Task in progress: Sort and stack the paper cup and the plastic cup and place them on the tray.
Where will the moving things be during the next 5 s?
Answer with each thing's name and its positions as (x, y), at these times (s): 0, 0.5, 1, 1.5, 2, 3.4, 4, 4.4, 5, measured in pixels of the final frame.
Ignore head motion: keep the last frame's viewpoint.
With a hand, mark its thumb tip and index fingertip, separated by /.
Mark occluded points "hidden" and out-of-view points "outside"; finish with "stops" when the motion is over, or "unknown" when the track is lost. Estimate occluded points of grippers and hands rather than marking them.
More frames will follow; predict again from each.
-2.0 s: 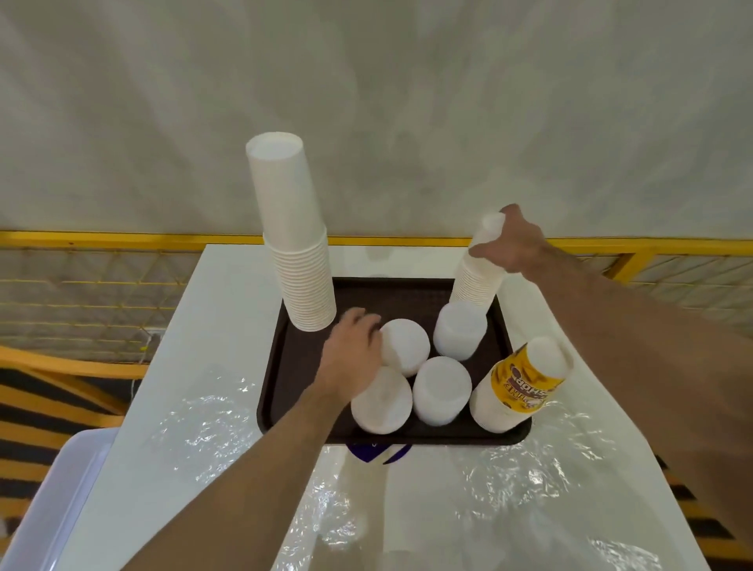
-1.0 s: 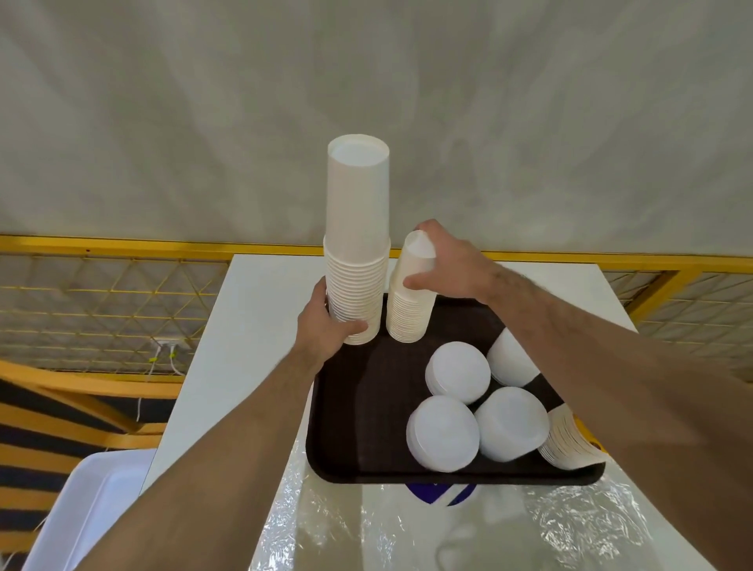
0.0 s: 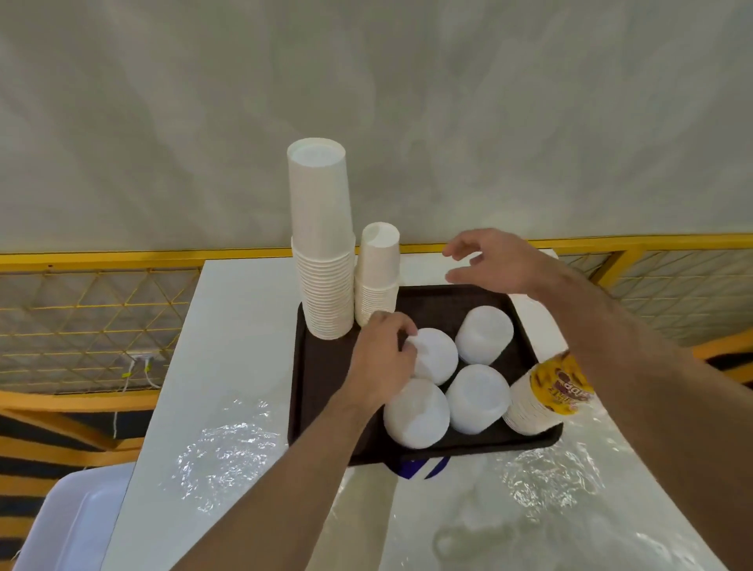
paper cup stack with yellow printed top cup: (551, 392) (556, 391) (545, 344) (521, 293) (513, 277) (423, 278) stops
taller stack of translucent plastic cups: (485, 334) (485, 334) (479, 332) (463, 321) (478, 338) stops
left hand: (407, 343)/(416, 332) (492, 342)/(497, 319) (492, 336)/(486, 297) (472, 324)/(465, 285) (467, 274)/(473, 262) (350, 295)/(361, 252) (342, 307)/(301, 265) (331, 329)/(305, 312) (427, 347)/(402, 340)
right hand: (446, 277)/(444, 253) (557, 385)/(552, 345) (538, 343)/(550, 290) (515, 293)/(523, 244) (505, 282)/(537, 231) (419, 293)/(433, 252) (420, 299)/(433, 257) (429, 299)/(449, 256) (443, 338)/(434, 313)

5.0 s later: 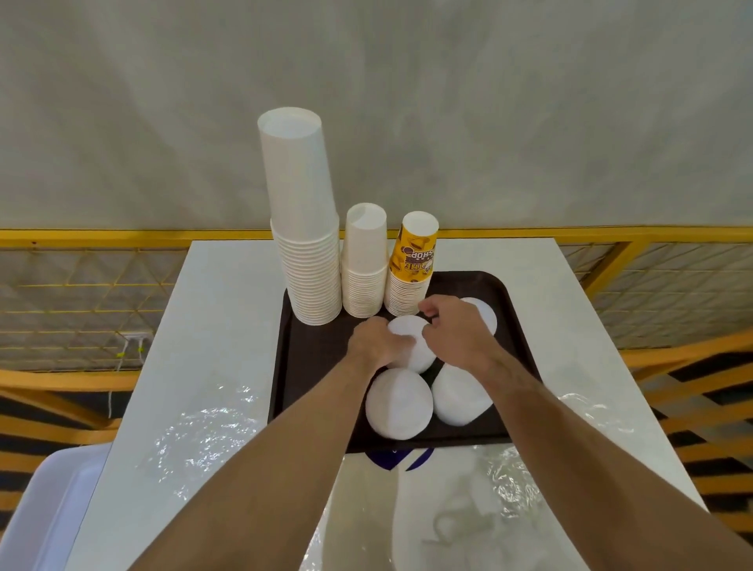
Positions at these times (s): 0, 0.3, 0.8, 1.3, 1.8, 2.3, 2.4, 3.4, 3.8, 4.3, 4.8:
low stack of white plastic cups: (409, 343) (365, 345) (318, 347) (307, 344) stops
low stack of white plastic cups: (399, 404) (399, 404) (399, 404) (399, 404) (384, 399) (339, 410) (327, 413) (285, 418) (283, 426) stops
taller stack of translucent plastic cups: (476, 320) (476, 320) (476, 320) (476, 320) (476, 320) (476, 320) (476, 320) (476, 320) (458, 328) (420, 327) (385, 327)
left hand: (414, 335)/(390, 327) (365, 337)/(341, 327) (303, 347)/(292, 336) (310, 353)/(302, 340) (381, 400)/(365, 389) (324, 426)/(319, 392) (315, 430)/(311, 396) (310, 384)/(314, 347) (326, 354)/(326, 320) (319, 345)/(330, 318) (341, 335)/(358, 294)
right hand: (430, 326)/(422, 301) (399, 328)/(395, 305) (330, 339)/(339, 344) (369, 329)/(373, 313) (396, 385)/(403, 345) (360, 398)/(371, 385) (346, 402)/(359, 389) (327, 344)/(333, 346) (460, 311)/(462, 293) (415, 340)/(419, 318) (406, 310)/(417, 289)

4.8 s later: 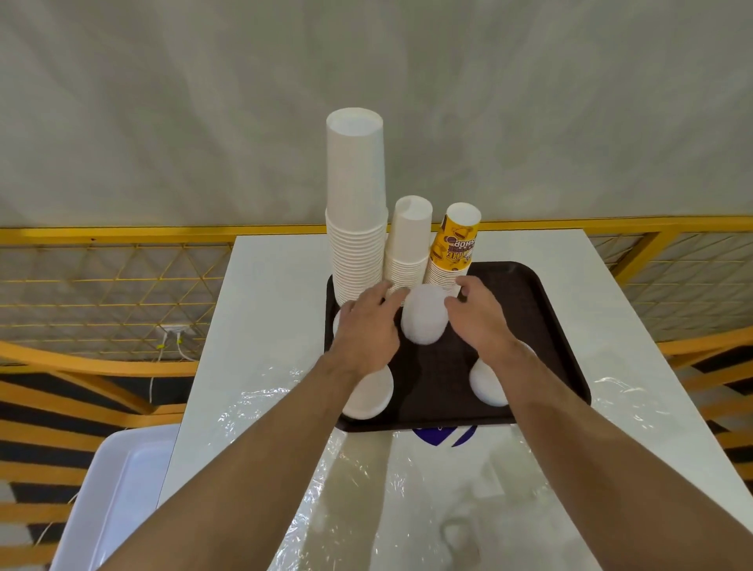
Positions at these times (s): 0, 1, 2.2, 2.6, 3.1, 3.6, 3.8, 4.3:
taller stack of translucent plastic cups: (425, 314) (409, 312) stops
taller stack of translucent plastic cups: (498, 377) (498, 377) (425, 373) (417, 359) (414, 355) stops
left hand: (390, 320)/(404, 282) (399, 344)/(410, 319) (376, 408)/(379, 368) (370, 393)/(371, 354) (365, 357)/(373, 320) (390, 337)/(389, 305) (390, 342)/(386, 312) (361, 363)/(360, 322)
right hand: (449, 297)/(458, 277) (460, 277)/(466, 276) (421, 372)/(437, 366) (412, 352)/(429, 353) (411, 349)/(425, 353) (429, 303)/(429, 303) (420, 311)/(420, 303) (408, 345)/(428, 342)

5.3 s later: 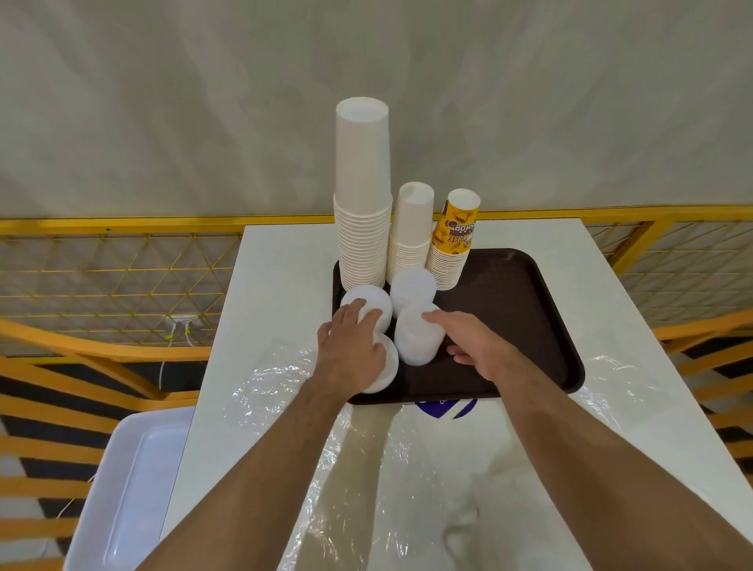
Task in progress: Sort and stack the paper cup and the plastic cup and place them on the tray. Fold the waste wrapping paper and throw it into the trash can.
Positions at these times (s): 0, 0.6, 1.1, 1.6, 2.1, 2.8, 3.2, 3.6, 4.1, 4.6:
translucent plastic wrapper sheet: (494, 506) (494, 506) (541, 504) (549, 491) (465, 461) (316, 507) outside outside outside outside
left hand: (378, 338)/(378, 304) (500, 477)/(479, 453) (498, 488)/(495, 489) (439, 485)/(459, 522) (339, 546)/(345, 518) outside/(182, 524) outside/(186, 560) outside outside outside
right hand: (425, 314)/(439, 316) (557, 448)/(547, 421) (604, 470)/(593, 438) (713, 428)/outside (601, 477)/(588, 384) outside/(412, 466) outside/(397, 538) outside outside outside

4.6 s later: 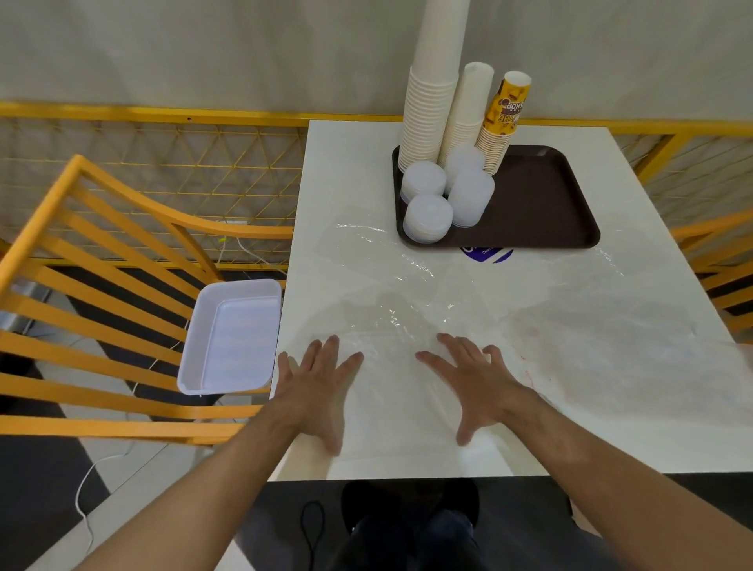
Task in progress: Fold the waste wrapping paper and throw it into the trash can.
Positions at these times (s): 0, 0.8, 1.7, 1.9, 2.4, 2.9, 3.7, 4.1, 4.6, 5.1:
translucent plastic wrapper sheet: hidden (568, 351) (617, 332) (626, 313) (593, 274) (510, 236) (432, 245) (416, 233) (412, 204) (434, 210)
left hand: (336, 446)/(357, 349) (451, 351)/(450, 343) (592, 289)/(591, 276) (611, 291)/(611, 263) (574, 210)/(550, 231) (478, 200)/(495, 207) (323, 179)/(333, 183) (309, 193)/(305, 167) (278, 120)/(287, 107) (322, 191)/(330, 157)
right hand: (459, 443)/(422, 348) (521, 352)/(508, 334) (609, 316)/(609, 314) (618, 284)/(610, 280) (594, 222)/(582, 223) (570, 273)/(552, 231) (522, 233)/(509, 173) (516, 241)/(535, 142) (527, 256)/(526, 151) (541, 233)/(534, 176)

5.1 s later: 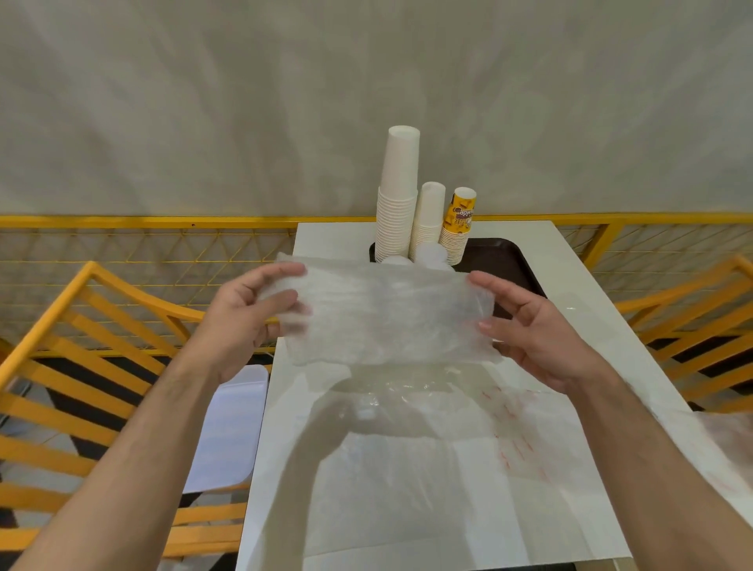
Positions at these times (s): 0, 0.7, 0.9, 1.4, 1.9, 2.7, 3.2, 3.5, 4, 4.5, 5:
translucent plastic wrapper sheet: (382, 489) (382, 489) (382, 489) (382, 489) (382, 489) (382, 489) (382, 489) (382, 489) (382, 489) (394, 485) (393, 468)
translucent plastic wrapper sheet: (388, 313) (405, 311) (403, 322) (410, 359) (388, 454) (362, 474) (378, 476) (378, 476) (384, 474) (401, 476) (399, 456)
left hand: (300, 300)/(306, 273) (314, 367)/(324, 288) (299, 378)/(320, 288) (325, 419)/(336, 346) (327, 490)/(316, 412) (308, 503)/(292, 437) (358, 500)/(356, 425) (359, 506)/(359, 423) (363, 489)/(352, 414) (343, 425)/(355, 416) (355, 434)/(356, 423)
right hand: (479, 326)/(470, 280) (507, 373)/(488, 272) (509, 381)/(488, 279) (503, 411)/(480, 310) (469, 473)/(453, 410) (417, 477)/(406, 427) (413, 477)/(404, 427) (394, 489)/(379, 421) (419, 487)/(410, 410) (441, 444)/(446, 448) (438, 419)/(436, 417)

